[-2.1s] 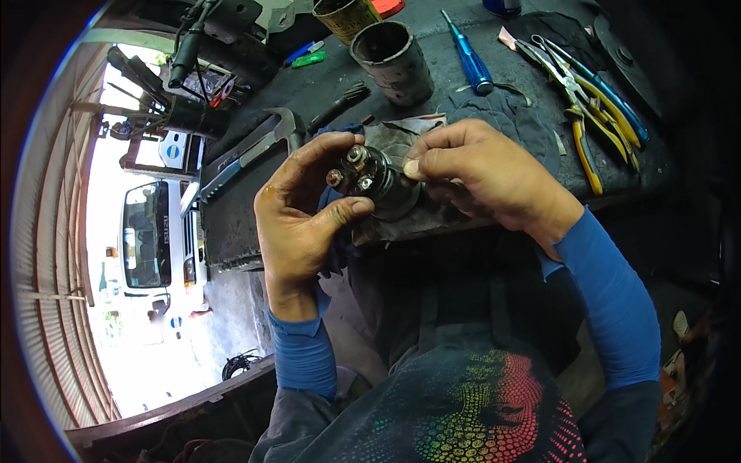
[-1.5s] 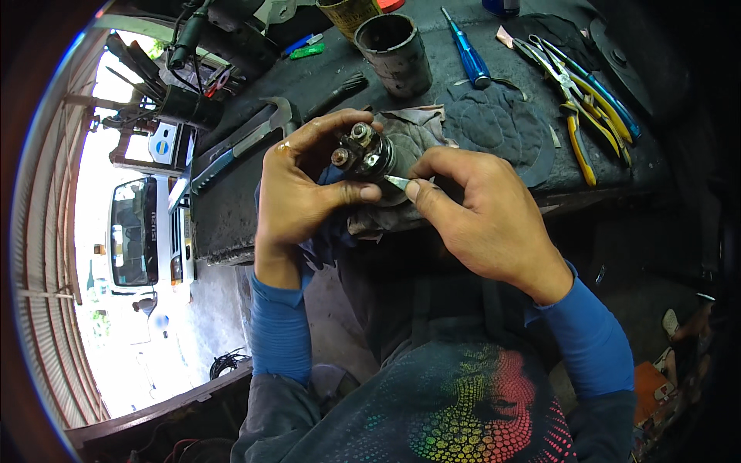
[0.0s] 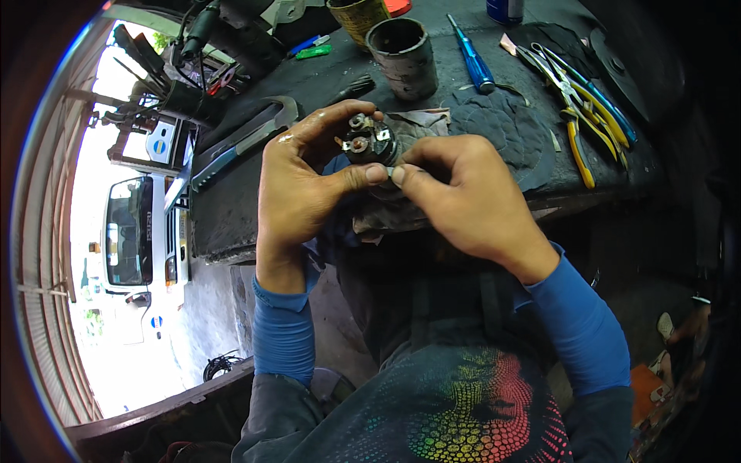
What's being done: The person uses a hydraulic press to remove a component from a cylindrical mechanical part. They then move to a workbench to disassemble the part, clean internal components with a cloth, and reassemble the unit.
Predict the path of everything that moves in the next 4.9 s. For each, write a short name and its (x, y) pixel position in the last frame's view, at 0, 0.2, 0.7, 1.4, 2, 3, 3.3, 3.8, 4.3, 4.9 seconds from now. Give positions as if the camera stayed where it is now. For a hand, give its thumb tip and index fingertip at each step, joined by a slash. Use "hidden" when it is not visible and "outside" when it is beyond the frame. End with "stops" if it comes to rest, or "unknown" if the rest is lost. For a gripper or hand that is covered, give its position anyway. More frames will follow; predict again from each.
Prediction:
cylindrical metal solenoid body: (388, 162) (386, 169) (389, 173) (392, 173) (396, 173) (396, 175) (399, 171) (398, 167) (402, 167) (401, 173)
black solenoid cap with terminals: (367, 139) (365, 142) (370, 142) (381, 139) (369, 147) (364, 152) (365, 144) (366, 145) (378, 145) (391, 154)
thin flat metal blade: (390, 172) hidden hidden hidden (408, 129) hidden hidden hidden hidden (430, 153)
left hand: (388, 177)/(370, 106) (388, 177)/(370, 107) (393, 178)/(375, 108) (396, 176)/(379, 114) (385, 184)/(375, 116) (383, 188)/(365, 119) (384, 180)/(367, 114) (403, 177)/(355, 103) (411, 189)/(398, 120) (430, 182)/(382, 117)
right hand: (401, 175)/(406, 177) (402, 170)/(403, 188) (407, 169)/(406, 179) (410, 162)/(412, 183) (425, 130)/(434, 121) (401, 140)/(402, 154) (401, 134)/(402, 148) (403, 135)/(410, 137) (435, 163)/(428, 140) (438, 162)/(439, 155)

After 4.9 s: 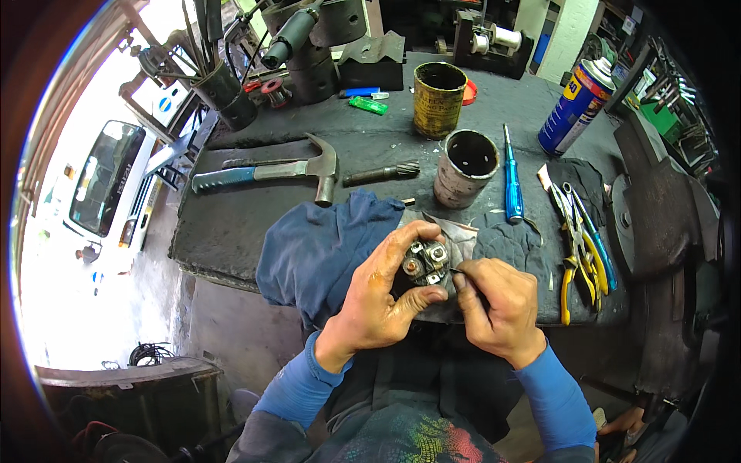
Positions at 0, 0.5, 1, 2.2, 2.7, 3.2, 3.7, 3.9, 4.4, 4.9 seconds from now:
cylindrical metal solenoid body: (428, 284) (431, 283) (430, 284) (427, 282) (427, 282) (423, 273) (433, 275) (431, 269) (412, 261) (426, 277)
black solenoid cap with terminals: (425, 263) (427, 266) (425, 267) (424, 265) (425, 261) (417, 253) (415, 243) (419, 241) (412, 236) (409, 249)
thin flat metal blade: (455, 271) (458, 280) hidden hidden hidden (440, 274) (454, 262) (460, 257) (473, 245) (459, 268)
left hand: (451, 301)/(428, 223) (455, 308)/(431, 225) (455, 312)/(427, 224) (456, 308)/(424, 223) (457, 297)/(419, 219) (443, 285)/(413, 213) (427, 274)/(415, 205) (427, 272)/(436, 207) (443, 277)/(408, 212) (421, 302)/(423, 206)
right hand: (458, 280)/(463, 276) (463, 297)/(466, 274) (466, 295)/(468, 277) (451, 292)/(456, 285) (446, 286)/(449, 283) (443, 282)/(447, 277) (444, 276)/(449, 260) (433, 278)/(444, 241) (462, 258)/(451, 237) (464, 278)/(465, 261)

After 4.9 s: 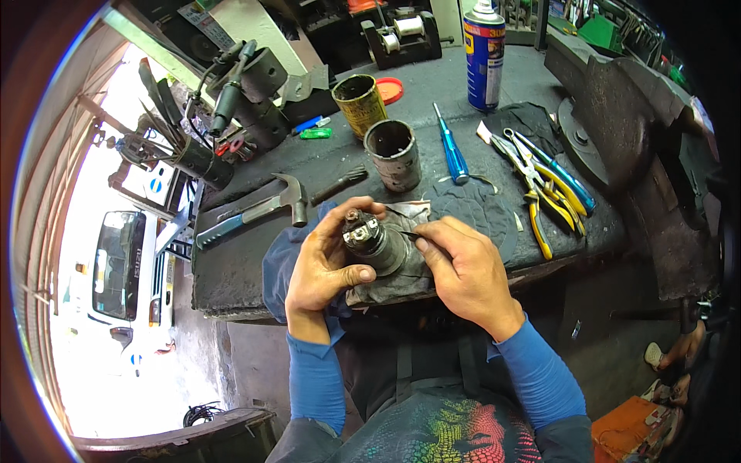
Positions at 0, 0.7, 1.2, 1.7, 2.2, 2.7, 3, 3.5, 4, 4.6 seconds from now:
cylindrical metal solenoid body: (384, 251) (382, 251) (383, 251) (383, 252) (386, 251) (386, 247) (383, 251) (386, 247) (380, 235) (377, 235)
black solenoid cap with terminals: (362, 233) (360, 232) (362, 231) (364, 234) (364, 233) (363, 228) (358, 225) (354, 220) (349, 213) (326, 175)
thin flat metal blade: (410, 235) (389, 235) (393, 231) (395, 230) (394, 230) (395, 226) (386, 226) (429, 217) (468, 208) (468, 208)
left hand: (381, 271)/(369, 196) (388, 255)/(357, 202) (391, 255)/(360, 204) (393, 255)/(359, 204) (396, 255)/(361, 202) (392, 249)/(358, 200) (382, 241)/(354, 198) (354, 227)/(350, 193) (359, 225)/(351, 198) (321, 174)/(324, 159)
right hand: (421, 242)/(417, 228) (398, 243)/(400, 242) (402, 239)/(405, 233) (398, 238)/(400, 237) (400, 239)/(398, 233) (405, 233)/(406, 225) (398, 235)/(398, 232) (438, 215)/(436, 202) (349, 249)/(364, 205) (352, 249)/(365, 210)

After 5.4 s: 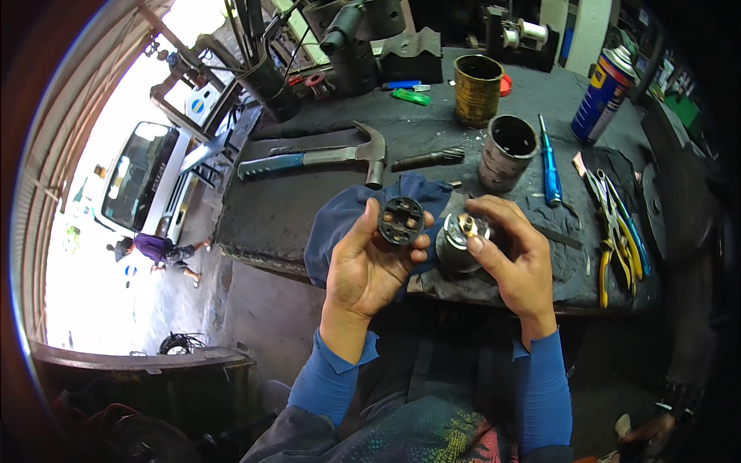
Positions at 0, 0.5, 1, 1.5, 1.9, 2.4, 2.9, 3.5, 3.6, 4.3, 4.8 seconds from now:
cylindrical metal solenoid body: (461, 243) (462, 241) (461, 242) (470, 244) (475, 241) (472, 230) (477, 234) (483, 232) (480, 235) (444, 241) (455, 252)
black solenoid cap with terminals: (401, 221) (398, 229) (362, 224) (373, 231) (374, 233) (390, 206) (393, 207) (400, 214) (376, 194) (351, 229) (351, 229)
small contact plunger with spring: (468, 226) (472, 230) (472, 233) (485, 235) (489, 234) (483, 211) (490, 213) (498, 214) (490, 214) (448, 230) (465, 240)
left hand: (355, 201)/(406, 203) (352, 209)/(404, 206) (324, 204)/(372, 196) (331, 219)/(378, 202) (344, 220)/(381, 202) (364, 191)/(392, 182) (375, 190)/(395, 177) (389, 190)/(404, 182) (401, 195)/(398, 180) (448, 272)/(418, 200) (476, 267)/(449, 222)
right hand: (468, 243)/(472, 204) (464, 257)/(476, 211) (466, 262)/(486, 206) (476, 264)/(494, 215) (489, 256)/(502, 215) (479, 230)/(484, 204) (488, 226)/(493, 201) (491, 233)/(496, 208) (482, 229)/(489, 204) (461, 263)/(474, 205) (483, 264)/(485, 203)

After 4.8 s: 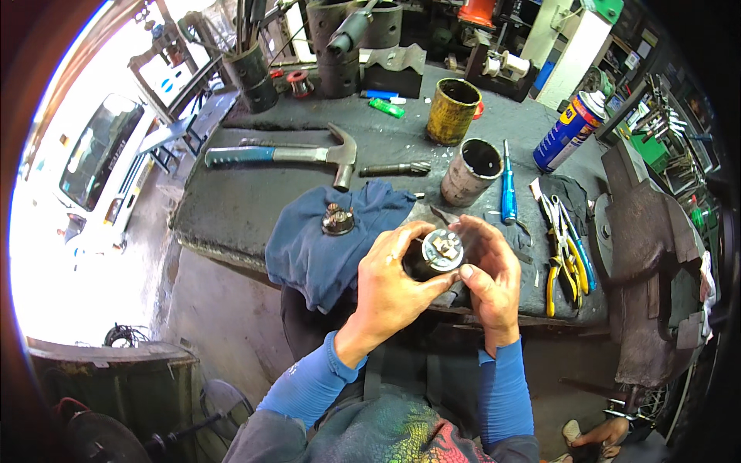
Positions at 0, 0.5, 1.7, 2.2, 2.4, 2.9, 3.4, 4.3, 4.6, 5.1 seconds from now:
cylindrical metal solenoid body: (433, 256) (467, 248) (443, 262) (448, 266) (450, 266) (440, 270) (441, 270) (433, 264) (437, 263) (442, 258)
small contact plunger with spring: (443, 247) (479, 237) (459, 251) (464, 252) (475, 240) (533, 199) (517, 196) (489, 192) stops
grey metal pipe sleeve: (471, 171) (471, 171) (471, 171) (471, 171) (471, 171) (471, 171) (471, 171) (471, 171) (494, 140) (489, 137)
left hand: (449, 272)/(431, 228) (465, 266)/(463, 221) (455, 279)/(445, 234) (458, 287)/(444, 236) (461, 284)/(442, 236) (458, 287)/(434, 241) (460, 286)/(434, 243) (454, 279)/(426, 236) (454, 278)/(427, 235) (456, 271)/(434, 230)
right hand: (459, 269)/(465, 217) (481, 264)/(476, 220) (471, 265)/(469, 247) (481, 266)/(472, 241) (497, 254)/(483, 226) (534, 207)/(541, 196) (511, 204)/(514, 188) (474, 208)/(497, 137) (483, 140)/(513, 119) (507, 192)/(521, 162)

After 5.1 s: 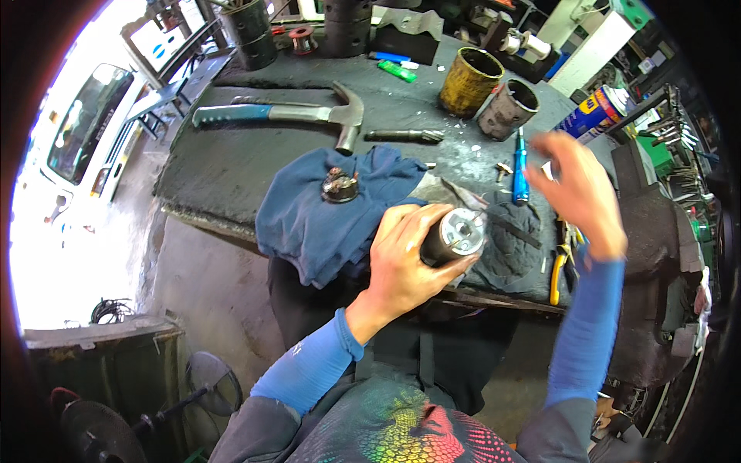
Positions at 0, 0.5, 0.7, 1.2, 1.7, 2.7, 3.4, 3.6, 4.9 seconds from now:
cylindrical metal solenoid body: (454, 236) (445, 207) (451, 209) (451, 215) (450, 213) (426, 212) (410, 206) (382, 195) (404, 186)
left hand: (467, 251)/(449, 206) (472, 235)/(437, 187) (471, 231)/(447, 193) (474, 243)/(438, 189) (473, 240)/(435, 189) (406, 172)/(419, 168) (379, 157)/(404, 167) (354, 162)/(380, 168) (420, 183)/(381, 153)
right hand: (523, 172)/(538, 143) (534, 392)/(553, 381) (525, 397)/(542, 383) (497, 408)/(514, 384) (492, 428)/(503, 390) (438, 294)/(452, 254) (435, 304)/(443, 268) (432, 306)/(441, 275) (412, 299)/(412, 284)

